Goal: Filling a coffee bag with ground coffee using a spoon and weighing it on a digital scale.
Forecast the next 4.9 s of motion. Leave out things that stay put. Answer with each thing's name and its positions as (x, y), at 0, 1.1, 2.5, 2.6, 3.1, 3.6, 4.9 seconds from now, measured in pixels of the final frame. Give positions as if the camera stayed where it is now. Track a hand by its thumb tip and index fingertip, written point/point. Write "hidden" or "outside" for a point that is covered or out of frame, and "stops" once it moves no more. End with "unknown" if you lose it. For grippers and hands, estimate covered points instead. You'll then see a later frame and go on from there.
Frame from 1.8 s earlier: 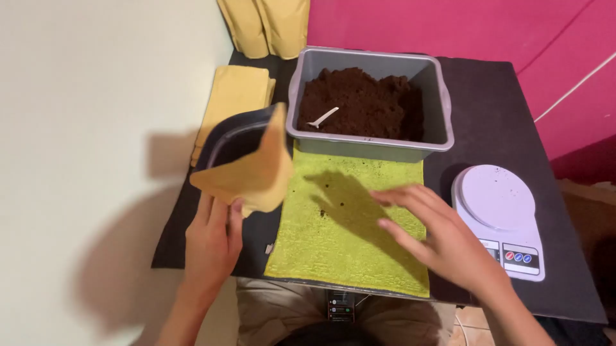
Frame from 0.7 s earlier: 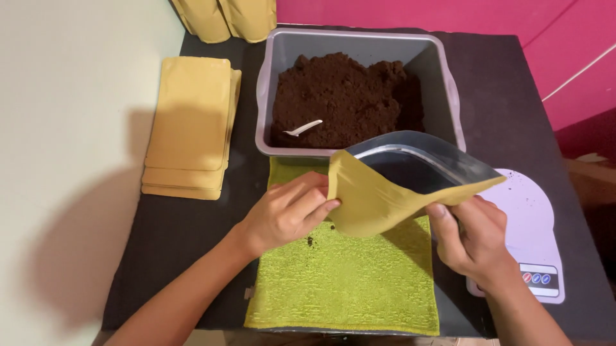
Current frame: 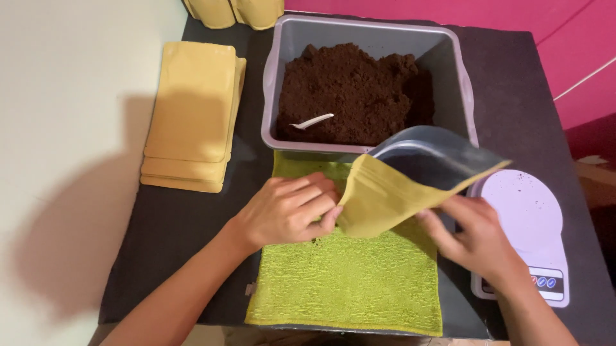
kraft paper stand-up pouch: (409, 183) (429, 200) (379, 216) (378, 215) (421, 220) (383, 225) (418, 203)
left hand: (335, 202)/(324, 208) (321, 211)/(318, 212) (318, 226)/(314, 212) (317, 224)/(305, 219) (324, 217)/(320, 217) (323, 228)/(304, 233) (325, 205)/(321, 213)
right hand: (422, 212)/(418, 201) (428, 227)/(431, 219) (399, 246)/(396, 238) (396, 244)/(393, 232) (409, 236)/(404, 230) (401, 240)/(406, 240) (419, 235)/(412, 228)

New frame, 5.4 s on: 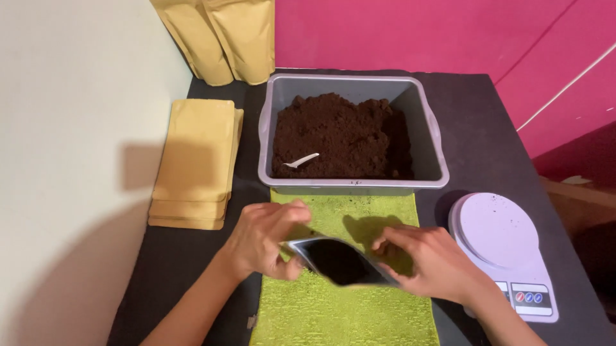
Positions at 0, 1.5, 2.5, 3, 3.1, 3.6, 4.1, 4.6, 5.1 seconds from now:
kraft paper stand-up pouch: (339, 261) (375, 230) (408, 234) (369, 238) (367, 224) (410, 215) (385, 228) (414, 222) (381, 227)
left hand: (304, 254)/(303, 228) (310, 240)/(304, 247) (309, 232)/(307, 238) (313, 244)/(304, 238) (311, 239)/(299, 245) (323, 229)/(311, 238) (325, 244)/(316, 248) (325, 232)/(321, 238) (323, 243)/(308, 254)
right hand: (385, 264)/(377, 255) (387, 264)/(373, 246) (396, 260)/(405, 258) (381, 261)/(389, 262) (376, 252)/(370, 243) (415, 244)/(410, 238) (391, 255)/(383, 230) (414, 248)/(414, 238) (391, 257)/(379, 234)

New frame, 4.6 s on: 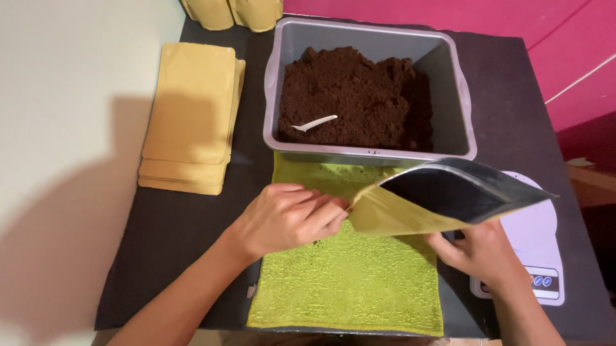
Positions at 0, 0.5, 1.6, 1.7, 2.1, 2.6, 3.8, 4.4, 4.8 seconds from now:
kraft paper stand-up pouch: (438, 200) (398, 203) (413, 181) (424, 185) (400, 207) (421, 191) (413, 270) (426, 266) (390, 302)
left hand: (340, 206)/(335, 213) (333, 217)/(317, 227) (326, 197)/(320, 207) (328, 197)/(323, 207) (331, 216)/(326, 196) (330, 198)/(320, 206) (336, 211)/(335, 219) (337, 250)/(329, 259) (353, 339)/(341, 277)
right hand: (431, 227)/(432, 216) (406, 235)/(394, 210) (414, 219)/(409, 201) (428, 215)/(431, 206) (407, 237)/(406, 227) (424, 221)/(421, 209) (429, 238)/(423, 227) (457, 286)/(452, 273) (453, 342)/(454, 303)

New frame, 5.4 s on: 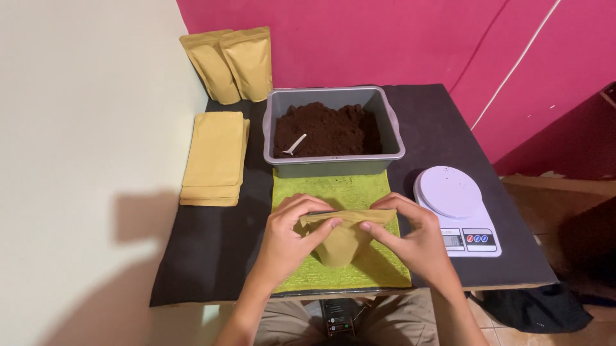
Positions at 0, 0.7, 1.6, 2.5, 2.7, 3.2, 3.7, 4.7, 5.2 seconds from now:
left hand: (338, 222)/(332, 213) (343, 219)/(340, 219) (337, 221)/(333, 220) (345, 225)/(341, 218) (344, 221)/(341, 218) (327, 222)/(321, 217) (321, 225)/(319, 211) (318, 216)/(319, 221) (312, 217)/(306, 230)
right hand: (362, 224)/(370, 218) (355, 219)/(364, 219) (365, 218)/(365, 222) (345, 226)/(349, 226) (346, 221)/(349, 222) (362, 221)/(358, 226) (351, 235)/(350, 220) (362, 224)/(361, 221) (349, 217)/(339, 208)

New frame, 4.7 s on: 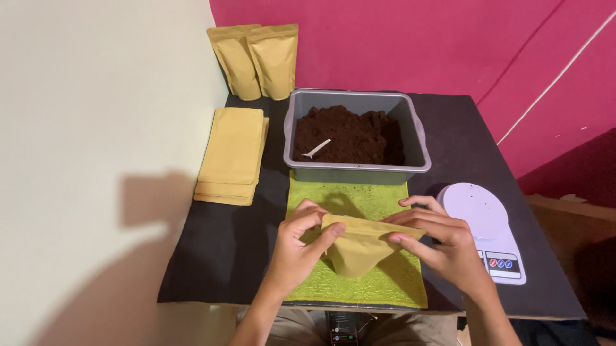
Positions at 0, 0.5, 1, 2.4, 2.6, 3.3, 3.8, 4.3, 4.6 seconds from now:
kraft paper stand-up pouch: (362, 243) (359, 243) (384, 148) (313, 69) (314, 59) stops
white digital kitchen scale: (481, 232) (481, 232) (481, 232) (481, 232) (481, 232) (481, 232) (484, 227) (449, 143) (416, 127)
left hand: (342, 227)/(342, 232) (336, 228)/(327, 240) (282, 220)/(287, 216) unknown
right hand: (388, 240)/(387, 236) (377, 233)/(364, 220) (402, 79)/(410, 64) (316, 38)/(312, 24) (336, 33)/(335, 12) (502, 272)/(525, 236) (539, 246)/(525, 239) (497, 152)/(491, 130) (439, 130)/(432, 110)

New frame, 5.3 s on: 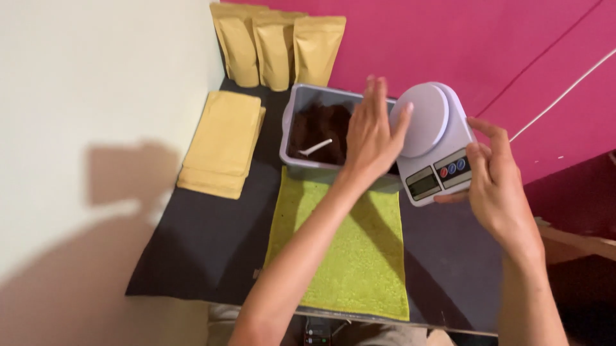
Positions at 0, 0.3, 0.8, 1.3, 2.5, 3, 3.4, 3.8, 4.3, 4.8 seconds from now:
white digital kitchen scale: (433, 143) (437, 139) (440, 135) (440, 143) (431, 153) (432, 142) (443, 146) (440, 148) (392, 232) (367, 243)
left hand: (415, 108)/(388, 86) (425, 135)/(386, 114) (410, 152)/(401, 114) (387, 163)/(394, 146) (375, 178)/(384, 136) (429, 199)/(466, 166) (369, 182)/(380, 141) (381, 147)/(372, 131) (326, 193)/(322, 189) (297, 242)/(298, 240)
right hand: (472, 143)/(465, 125) (485, 141)/(478, 121) (492, 146)/(485, 125) (499, 152)/(492, 129) (489, 179)/(492, 153) (484, 180)/(490, 154) (494, 180)/(498, 157) (489, 182)/(492, 160) (443, 249)/(433, 225) (405, 263)/(402, 239)

